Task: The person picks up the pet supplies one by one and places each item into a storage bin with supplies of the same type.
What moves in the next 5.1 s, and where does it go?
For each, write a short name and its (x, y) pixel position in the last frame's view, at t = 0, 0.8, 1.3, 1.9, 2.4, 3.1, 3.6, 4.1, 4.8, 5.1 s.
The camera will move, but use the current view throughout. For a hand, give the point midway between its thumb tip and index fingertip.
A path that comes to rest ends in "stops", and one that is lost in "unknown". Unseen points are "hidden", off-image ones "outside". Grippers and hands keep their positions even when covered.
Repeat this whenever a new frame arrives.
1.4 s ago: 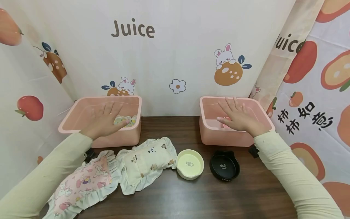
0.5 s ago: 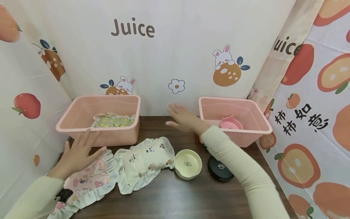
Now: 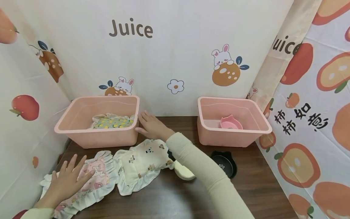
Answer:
pink ruffled pet pillow: (86, 183) (86, 183) (82, 182) (82, 182) (82, 181) (75, 183) (69, 179) (60, 170) (59, 142) (58, 128)
left hand: (87, 164) (84, 174) (87, 177) (85, 177) (86, 178) (79, 182) (74, 178) (67, 168) (63, 141) (61, 128)
right hand: (136, 122) (127, 125) stops

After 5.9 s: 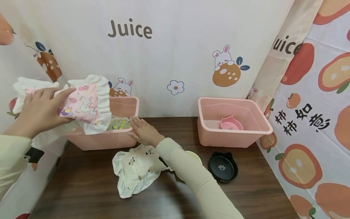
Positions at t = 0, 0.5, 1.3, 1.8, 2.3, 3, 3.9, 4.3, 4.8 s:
pink ruffled pet pillow: (65, 106) (83, 102) (94, 106) (101, 112) (106, 115) (109, 118) (112, 121) stops
left hand: (70, 104) (90, 101) (99, 105) (108, 114) (113, 118) (114, 121) (115, 123) stops

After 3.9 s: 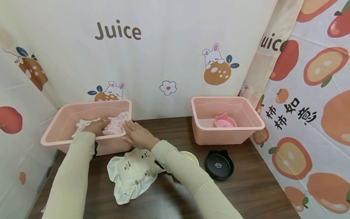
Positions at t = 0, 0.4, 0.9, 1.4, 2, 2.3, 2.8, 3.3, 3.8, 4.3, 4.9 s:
left hand: (107, 127) (109, 129) (110, 127) (109, 135) (111, 133) (110, 129) (109, 124) (107, 121) (105, 133) (114, 150) (130, 167)

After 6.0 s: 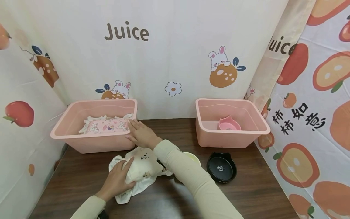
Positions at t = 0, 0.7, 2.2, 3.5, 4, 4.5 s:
cream ruffled pet pillow: (139, 170) (136, 173) (123, 180) (78, 175) (68, 167) (69, 153)
left hand: (133, 172) (135, 174) (122, 179) (79, 177) (70, 170) (69, 155)

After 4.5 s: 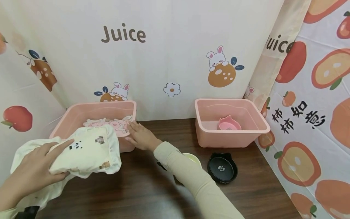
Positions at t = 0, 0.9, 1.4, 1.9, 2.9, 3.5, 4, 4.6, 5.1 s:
cream ruffled pet pillow: (67, 157) (77, 129) (82, 120) (90, 117) (95, 118) (99, 119) (101, 120) stops
left hand: (67, 159) (77, 132) (83, 120) (90, 118) (96, 119) (103, 120) (103, 123) (105, 120) (108, 119)

